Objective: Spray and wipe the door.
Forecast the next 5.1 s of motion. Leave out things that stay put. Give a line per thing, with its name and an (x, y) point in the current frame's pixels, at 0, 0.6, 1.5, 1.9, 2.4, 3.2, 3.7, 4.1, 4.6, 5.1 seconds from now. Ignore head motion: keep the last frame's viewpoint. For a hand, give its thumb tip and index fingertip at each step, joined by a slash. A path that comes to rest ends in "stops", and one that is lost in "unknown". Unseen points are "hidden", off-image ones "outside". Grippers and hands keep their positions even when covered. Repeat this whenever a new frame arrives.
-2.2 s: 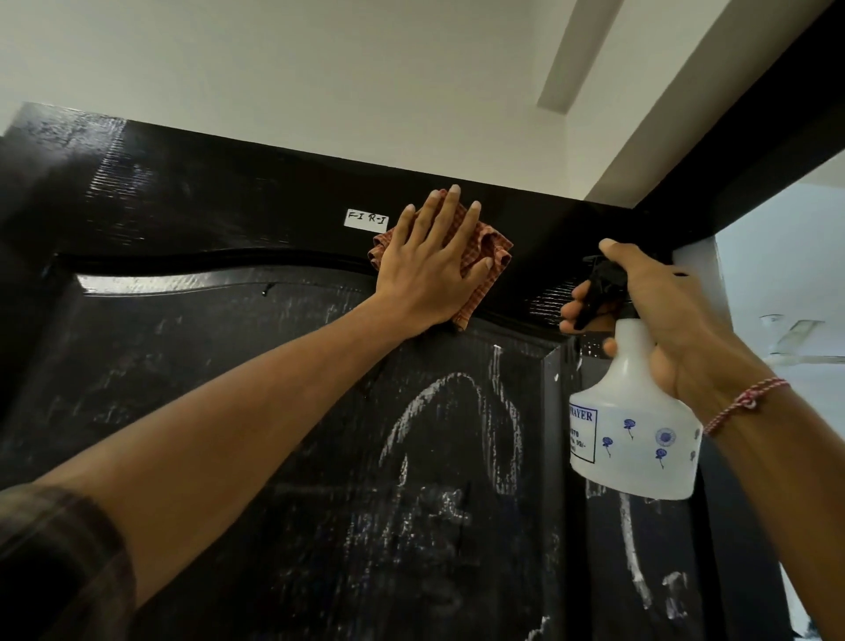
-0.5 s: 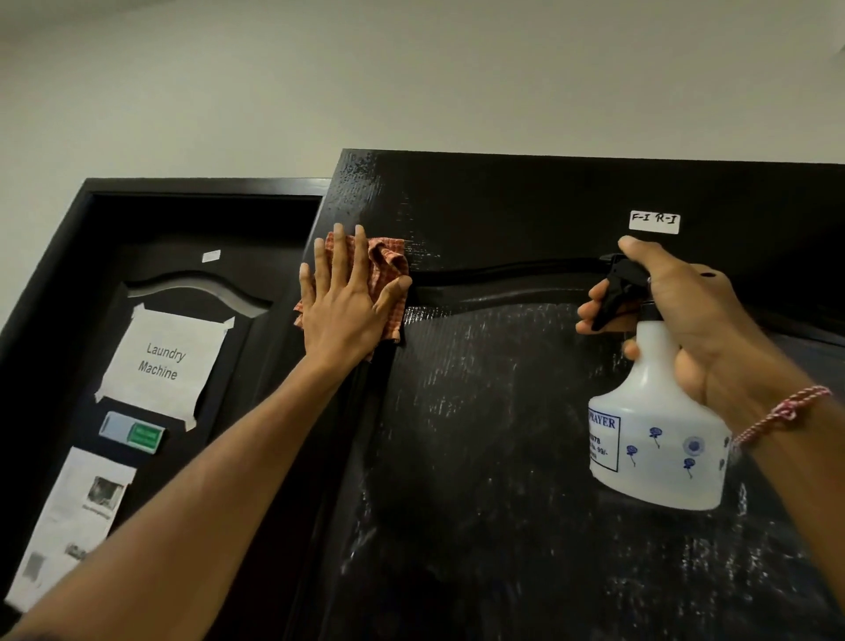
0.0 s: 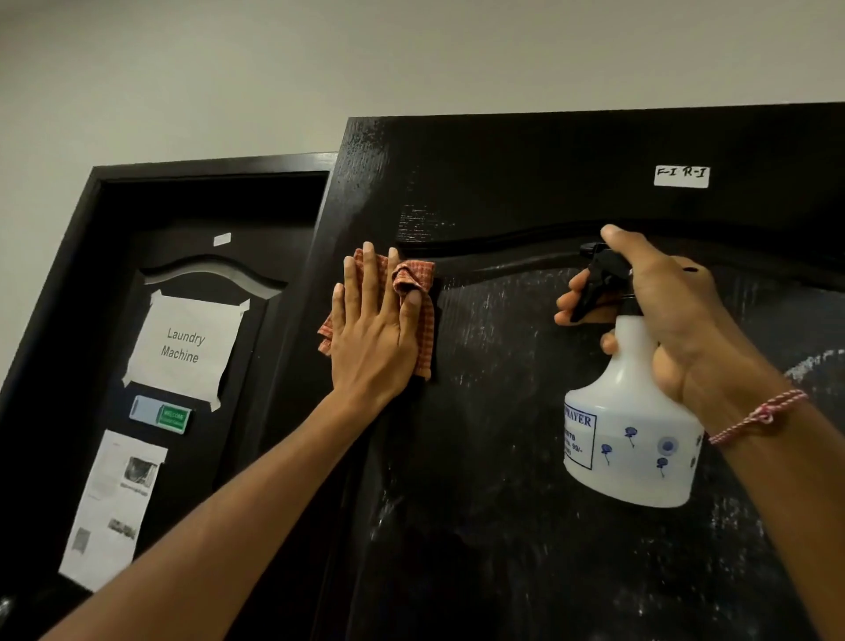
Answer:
red checkered cloth: (380, 312) (419, 306) (536, 311) (584, 307) (699, 313) (840, 390) outside outside outside (804, 437)
white spray bottle with black trigger: (632, 402) (686, 463) outside outside outside outside outside outside outside outside
left hand: (414, 295)/(384, 251) (441, 278)/(412, 241) (585, 288)/(542, 239) (650, 289)/(592, 236) (767, 292)/(713, 236) outside outside outside outside outside/(833, 353)
right hand: (605, 233)/(572, 285) (593, 284)/(580, 339) outside/(808, 369) outside outside outside outside outside outside outside

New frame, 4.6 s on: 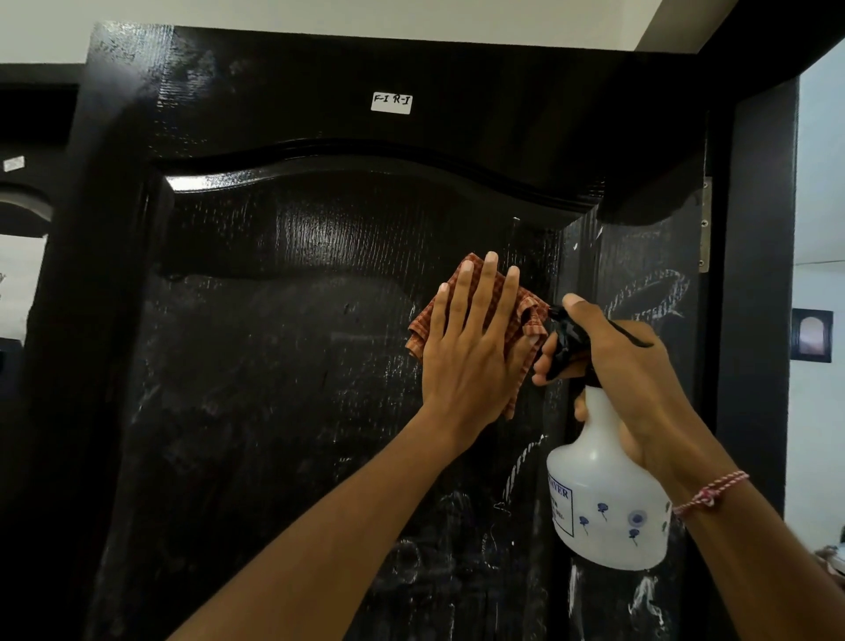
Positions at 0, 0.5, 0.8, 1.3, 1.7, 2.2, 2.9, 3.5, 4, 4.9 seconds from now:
red checkered cloth: (481, 330) (449, 309) (404, 239) (255, 227) (184, 235) (154, 271) (146, 305) (127, 338) (70, 357) (68, 454)
white spray bottle with black trigger: (606, 469) (603, 456) (585, 434) (499, 411) (408, 398) (358, 424) (332, 473) (341, 468) (262, 494) outside
left hand: (525, 330)/(502, 273) (493, 303)/(468, 246) (449, 230)/(413, 177) (292, 214)/(258, 164) (221, 223)/(186, 173) (194, 263)/(163, 213) (181, 293)/(148, 249) (146, 321)/(121, 276) (82, 344)/(59, 299) (87, 438)/(56, 393)
right hand: (568, 300)/(543, 347) (578, 294)/(551, 340) (565, 275)/(538, 324) (475, 253)/(455, 305) (384, 245)/(371, 298) (341, 275)/(331, 322) (295, 325)/(296, 379) (289, 326)/(293, 380) (207, 353)/(216, 410) (172, 492)/(171, 557)

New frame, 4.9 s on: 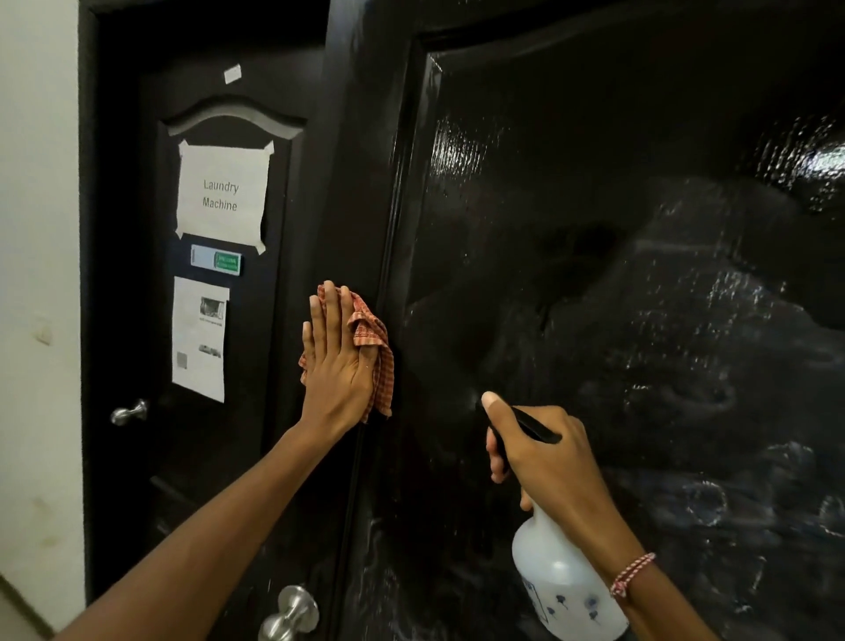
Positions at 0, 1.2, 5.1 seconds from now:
red checkered cloth: (354, 349) (430, 298) hidden
white spray bottle with black trigger: (561, 547) (680, 473) hidden
left hand: (367, 336)/(338, 293) (463, 283)/(433, 232) unknown
right hand: (487, 397)/(488, 457) (657, 302)/(626, 360) unknown

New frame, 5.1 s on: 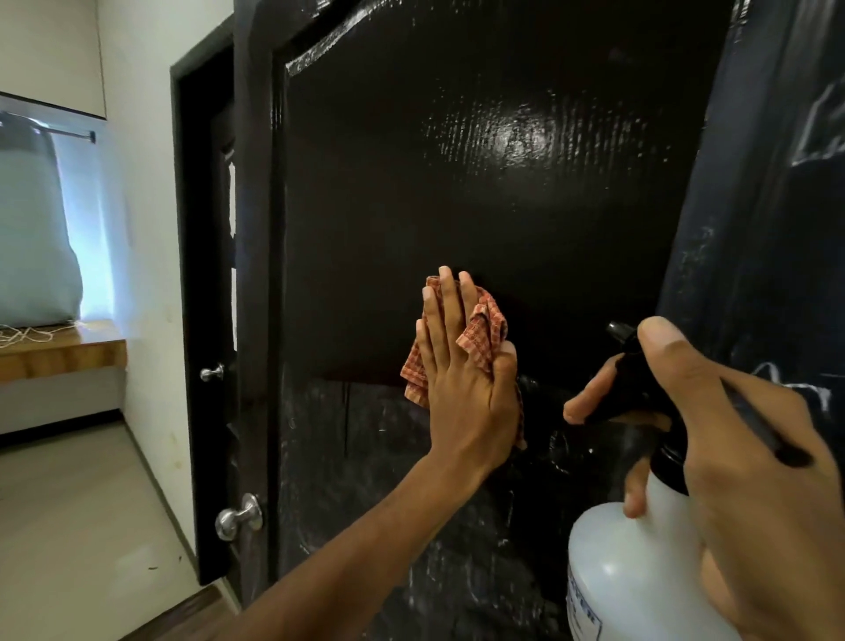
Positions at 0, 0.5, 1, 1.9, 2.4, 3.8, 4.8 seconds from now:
red checkered cloth: hidden hidden hidden (345, 356) (295, 422) (348, 566) (299, 567)
white spray bottle with black trigger: hidden hidden hidden outside outside outside (348, 637)

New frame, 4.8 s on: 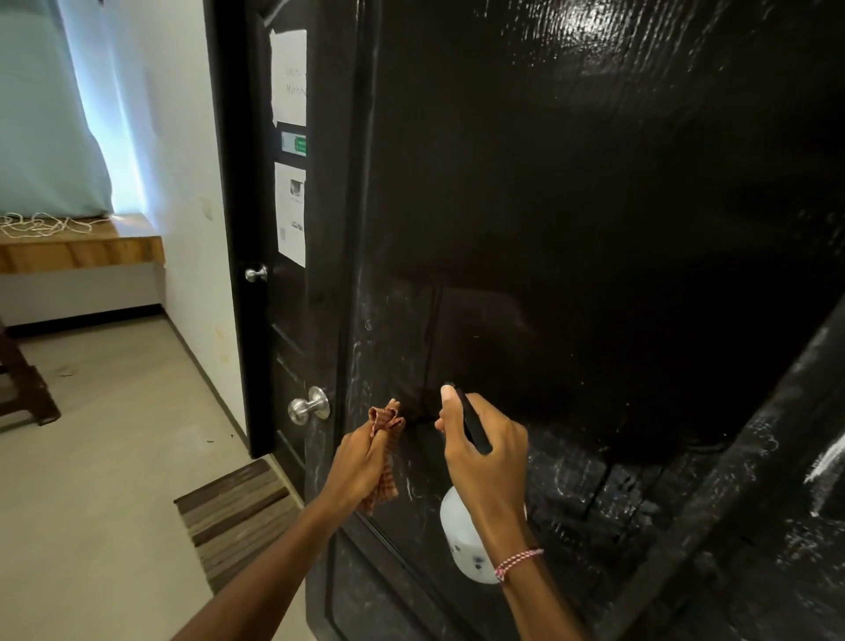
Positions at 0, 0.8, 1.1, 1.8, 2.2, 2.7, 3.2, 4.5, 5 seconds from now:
red checkered cloth: (383, 452) (371, 449) (387, 495) (426, 534) (460, 569) (444, 573) (385, 389) (476, 313) (566, 386)
white spray bottle with black trigger: (469, 513) (437, 523) (472, 603) outside outside outside (577, 607) (630, 514) (736, 602)
left hand: (384, 426)/(393, 441) (373, 429)/(382, 444) (391, 472)/(399, 482) (425, 514)/(423, 505) (461, 544)/(460, 525) (439, 547)/(453, 546) (372, 378)/(391, 378) (513, 323)/(477, 269) unknown
right hand: (446, 397)/(439, 426) (415, 415)/(415, 453) (459, 487)/(459, 533) (616, 587)/(589, 621) (602, 636)/outside (548, 637)/outside (585, 488)/(552, 511) (650, 389)/(609, 424) unknown

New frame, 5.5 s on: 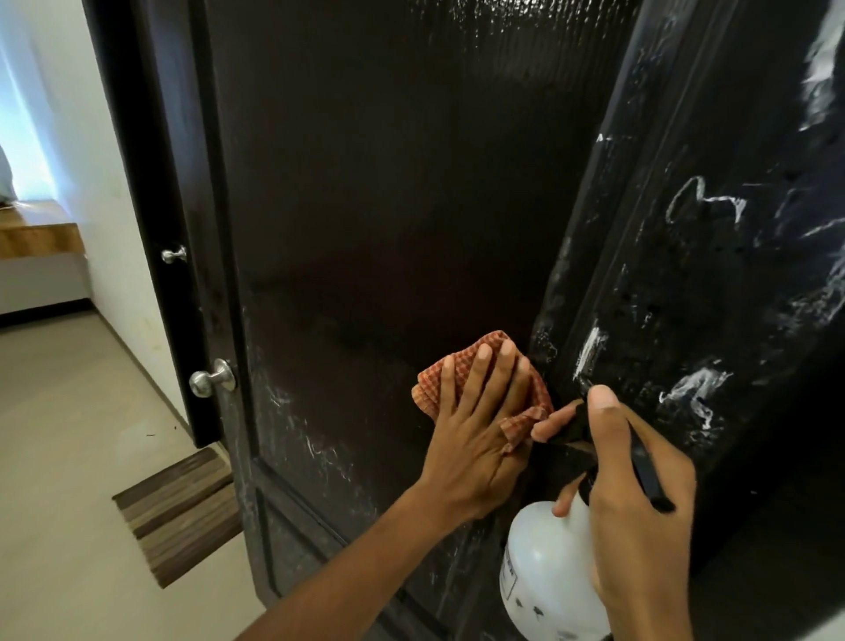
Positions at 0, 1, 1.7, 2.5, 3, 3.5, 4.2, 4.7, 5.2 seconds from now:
red checkered cloth: (482, 389) (335, 340) (247, 311) (340, 402) (355, 439) (370, 477) (278, 395) (254, 372) (262, 397)
white spray bottle with black trigger: (554, 545) (382, 468) (283, 409) (379, 507) (474, 597) (418, 556) (308, 471) (277, 450) (285, 474)
left hand: (522, 414)/(504, 353) (348, 338)/(318, 302) (253, 304)/(231, 286) (369, 399)/(341, 387) unknown
right hand: (590, 393)/(546, 442) (401, 349)/(378, 385) (309, 323)/(294, 348) (394, 394)/(376, 421) (491, 463)/(462, 497) (426, 457)/(411, 476) (324, 400)/(313, 417) (298, 385)/(287, 404) (309, 399)/(298, 421)

